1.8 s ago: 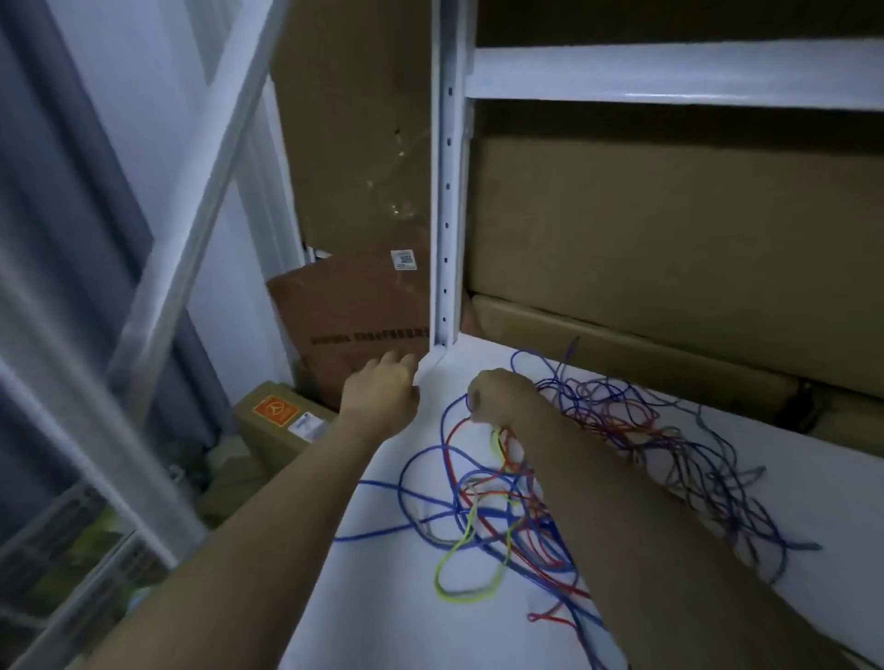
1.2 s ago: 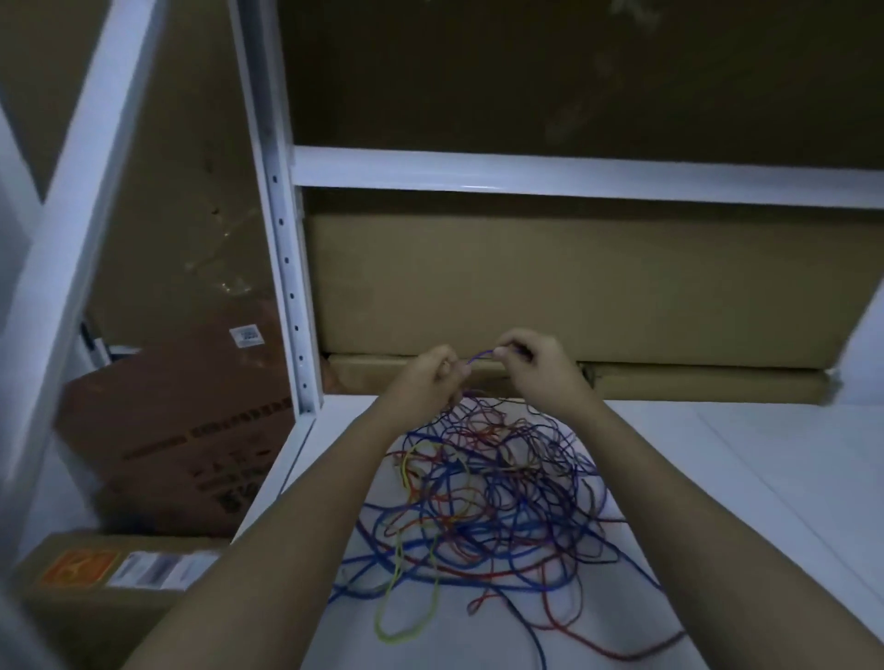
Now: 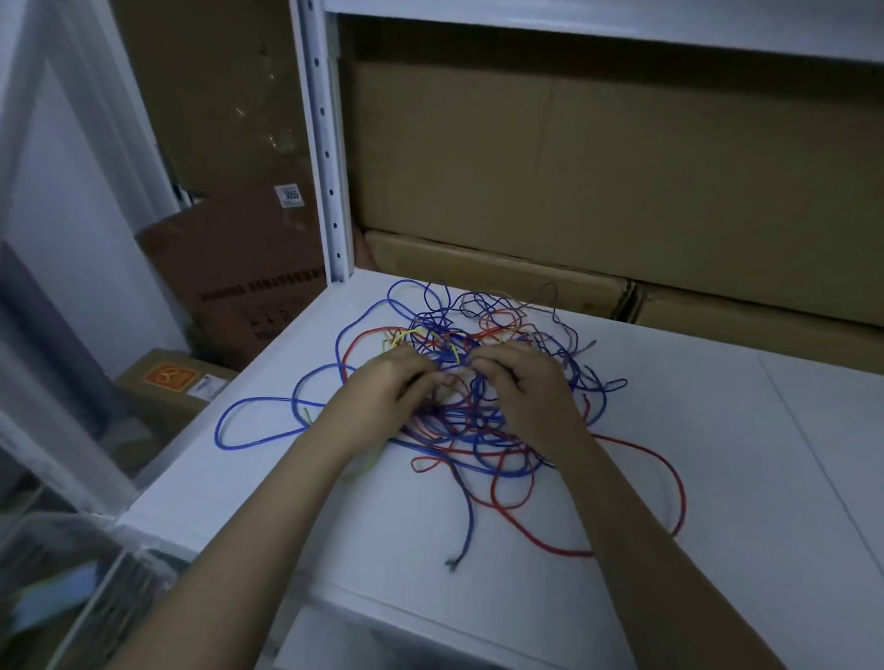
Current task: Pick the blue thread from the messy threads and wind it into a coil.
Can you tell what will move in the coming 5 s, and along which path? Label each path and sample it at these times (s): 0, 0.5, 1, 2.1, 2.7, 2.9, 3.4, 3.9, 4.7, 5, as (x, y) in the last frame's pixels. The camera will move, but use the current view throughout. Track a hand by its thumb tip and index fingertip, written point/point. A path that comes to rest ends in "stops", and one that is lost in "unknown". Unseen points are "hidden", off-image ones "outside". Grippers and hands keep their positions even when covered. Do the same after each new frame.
thick blue thread: (456, 428) (462, 416) (446, 422) (476, 412) (489, 339) (487, 307) (443, 245) (408, 171) (451, 142) (426, 233)
tangle of red, blue and yellow threads: (463, 380) (469, 383) (459, 376) (459, 370) (473, 384) (462, 376) (435, 356) stops
left hand: (439, 373)/(436, 386) (417, 270)/(422, 274) (406, 329)/(426, 327) (454, 391)/(458, 401) (477, 330)/(484, 335) (457, 263)/(464, 261) (382, 207)/(406, 239) (361, 135)/(381, 165) (402, 142)/(433, 147) (400, 221)/(423, 221)
right hand: (486, 357)/(471, 354) (515, 308)/(504, 303) (426, 461)/(441, 451) (501, 416)/(495, 409) (491, 286)/(495, 276) (502, 265)/(516, 250) (468, 233)/(463, 226) (415, 226)/(398, 242) (490, 208)/(468, 208) (471, 277)/(472, 266)

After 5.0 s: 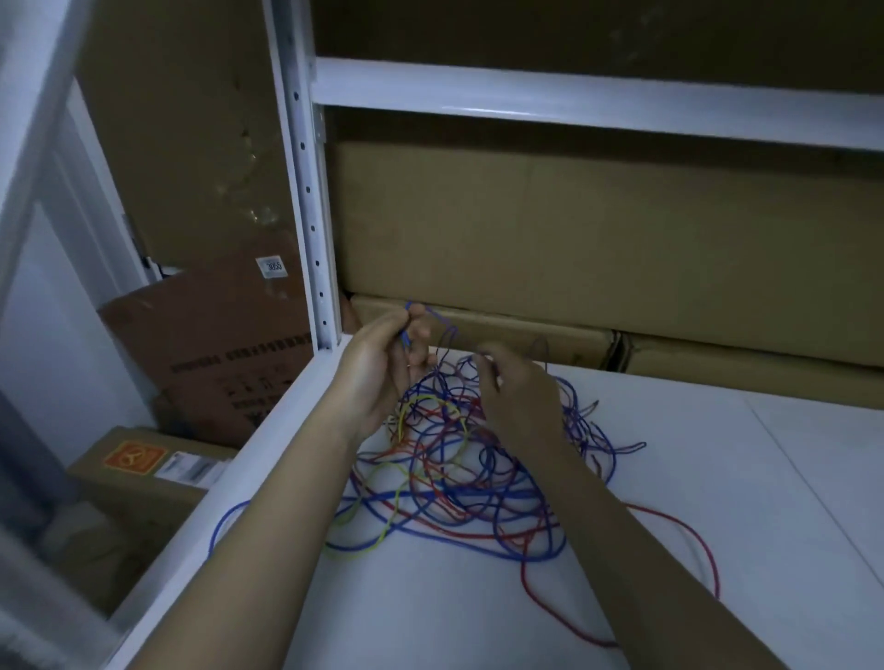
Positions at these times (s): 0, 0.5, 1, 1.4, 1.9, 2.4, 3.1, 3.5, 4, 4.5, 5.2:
thick blue thread: (431, 315) (426, 396) (460, 390) (446, 365) (440, 319) (410, 320) (417, 326) (432, 356) (401, 286) (420, 208) (412, 223)
left hand: (407, 308)/(432, 308) (407, 343)/(423, 340) (462, 368)/(481, 368) (448, 357)/(480, 374) (413, 325)/(435, 341) (400, 295)/(420, 296) (422, 332)/(420, 351) (436, 341)/(438, 372) (376, 276)/(396, 292) (402, 197)/(424, 210) (392, 210)/(417, 225)
right hand: (477, 353)/(475, 340) (445, 436)/(434, 402) (480, 384)/(468, 376) (465, 337)/(475, 336) (479, 326)/(464, 311) (464, 343)/(447, 335) (461, 382)/(443, 372) (456, 330)/(454, 354) (466, 345)/(452, 356) (540, 119)/(501, 145) (525, 214)/(513, 214)

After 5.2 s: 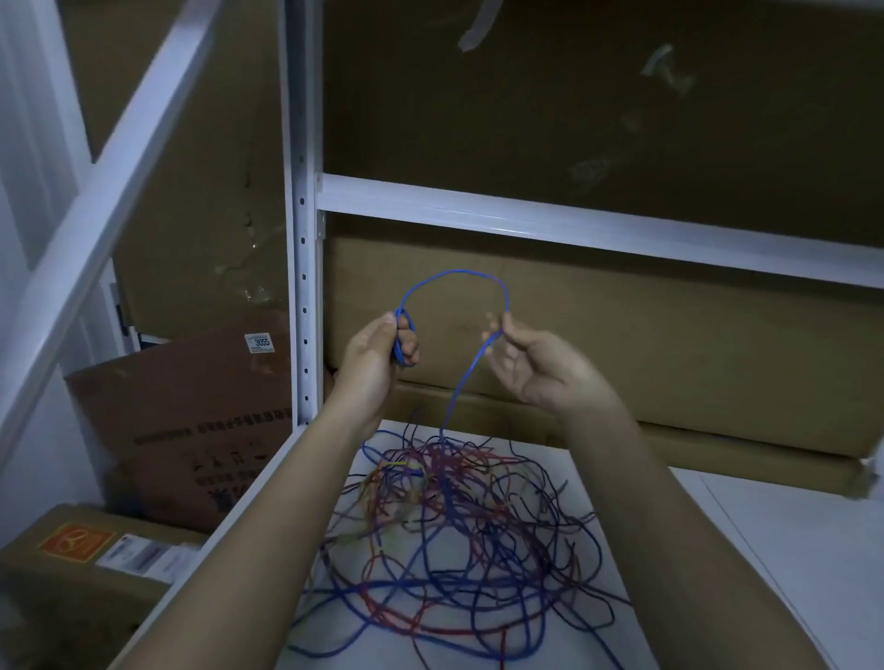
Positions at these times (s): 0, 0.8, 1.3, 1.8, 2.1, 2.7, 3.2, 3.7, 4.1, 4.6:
thick blue thread: (403, 325) (397, 338) (393, 353) (361, 363) (374, 379) (383, 378) (426, 455) (431, 419) (392, 378) (410, 373)
left hand: (387, 314)/(408, 329) (381, 328)/(402, 341) (379, 342)/(399, 358) (349, 336)/(367, 341) (372, 375)/(383, 383) (372, 356)/(390, 357) (423, 434)/(415, 452) (418, 400)/(433, 430) (371, 362)/(389, 377) (390, 355)/(408, 372)
right hand: (500, 319)/(490, 320) (516, 344)/(509, 355) (522, 395)/(510, 378) (469, 476)/(423, 463) (476, 469)/(440, 466) (467, 490)/(425, 488) (506, 410)/(479, 408) (487, 388)/(482, 388) (477, 425)/(482, 445) (519, 315)/(503, 312)

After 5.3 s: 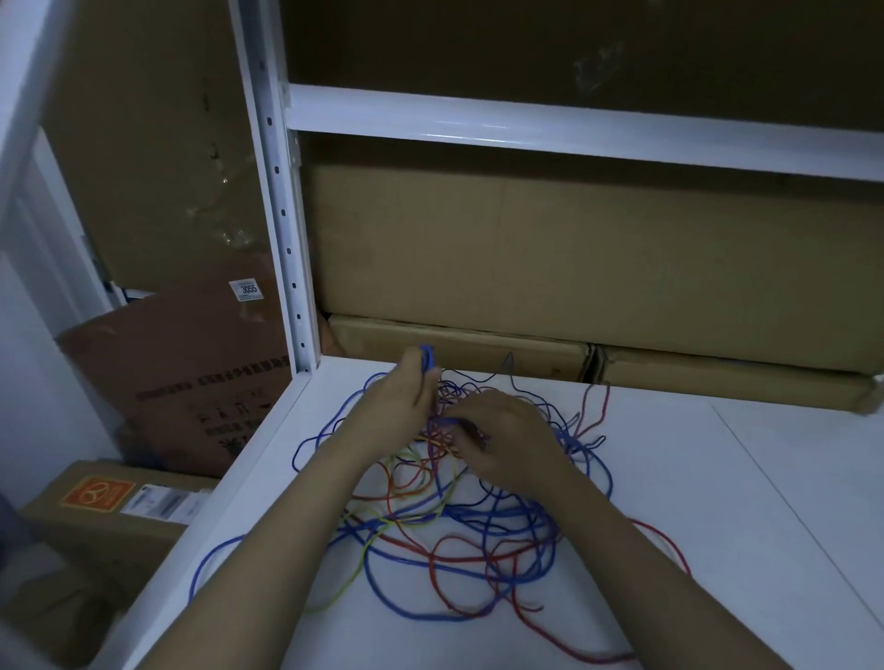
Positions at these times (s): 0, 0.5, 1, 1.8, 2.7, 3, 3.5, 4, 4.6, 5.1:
thick blue thread: (428, 362) (428, 387) (436, 322) (398, 291) (405, 300) (434, 352) (437, 378) (449, 328) (438, 330) (417, 331)
left hand: (436, 369)/(426, 382) (454, 376)/(422, 407) (426, 296)/(424, 334) (380, 266)/(386, 309) (411, 293)/(427, 314) (446, 356)/(431, 376) (467, 378)/(433, 405) (427, 291)/(437, 328) (419, 301)/(426, 338) (378, 296)/(412, 324)
right hand: (449, 425)/(441, 418) (489, 396)/(491, 373) (543, 368)/(533, 367) (546, 323)/(544, 311) (431, 407)/(425, 397) (443, 401)/(439, 376) (494, 406)/(479, 384) (494, 425)/(501, 433) (563, 284)/(556, 290) (495, 380)/(483, 371)

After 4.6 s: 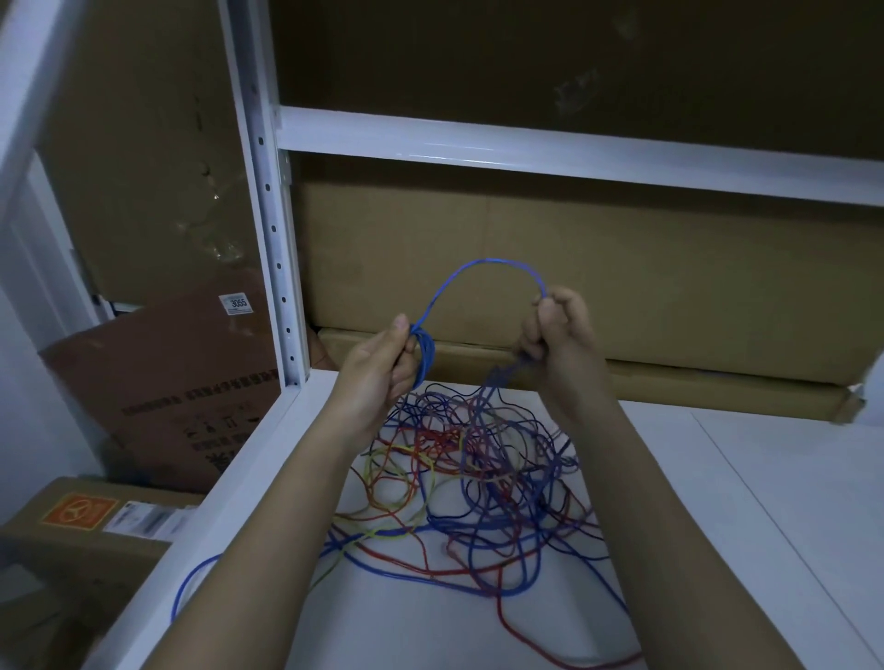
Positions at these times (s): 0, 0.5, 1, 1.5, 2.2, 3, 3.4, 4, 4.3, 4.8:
thick blue thread: (423, 345) (403, 346) (389, 353) (407, 394) (429, 330) (412, 308) (396, 320) (372, 320) (433, 390) (411, 387)
left hand: (404, 317)/(411, 353) (364, 312)/(397, 339) (405, 358)/(407, 365) (431, 388)/(416, 418) (407, 301)/(421, 335) (397, 283)/(414, 322) (382, 308)/(398, 344) (383, 314)/(405, 320) (444, 394)/(425, 411) (429, 387)/(416, 407)
right hand: (544, 300)/(536, 307) (480, 393)/(469, 384) (437, 422)/(432, 422) (473, 389)/(467, 386) (467, 395)/(456, 382) (503, 260)/(506, 255) (492, 328)/(491, 343) (437, 413)/(422, 401) (448, 419)/(449, 414) (477, 413)/(476, 402)

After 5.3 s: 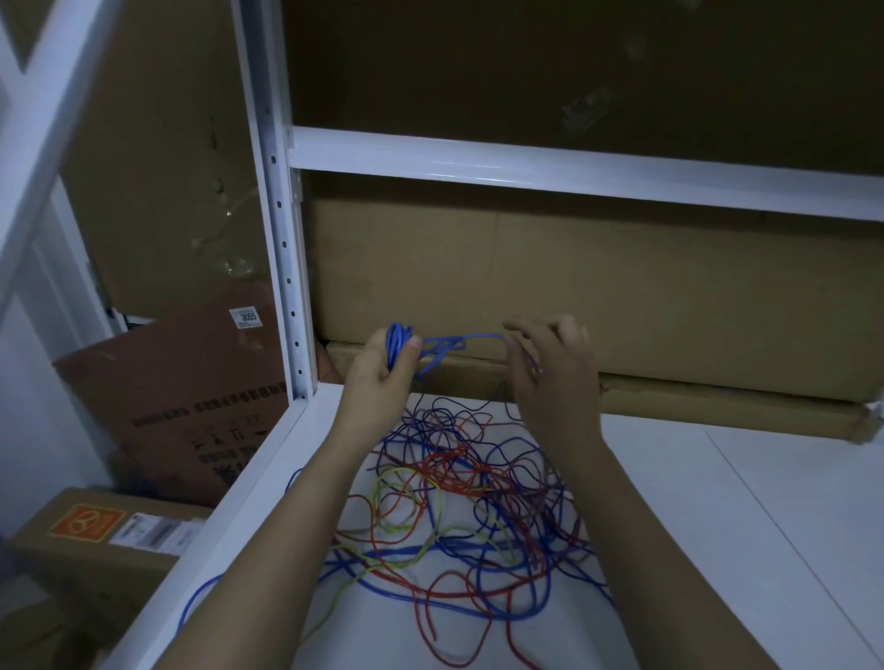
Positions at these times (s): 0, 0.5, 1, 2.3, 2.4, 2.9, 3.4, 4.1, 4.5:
thick blue thread: (405, 345) (394, 318) (346, 347) (368, 356) (375, 358) (397, 355) (377, 362) (308, 350) (328, 348)
left hand: (415, 334)/(414, 358) (408, 307)/(404, 338) (356, 333)/(361, 360) (378, 342)/(380, 369) (388, 347)/(387, 373) (409, 346)/(420, 356) (391, 354)/(393, 374) (316, 341)/(316, 364) (342, 335)/(339, 361)
right hand: (512, 337)/(509, 323) (471, 326)/(477, 305) (536, 365)/(528, 364) (486, 373)/(479, 362) (491, 358)/(486, 349) (480, 358)/(465, 362) (473, 380)/(464, 366) (530, 404)/(528, 404) (495, 416)/(487, 380)

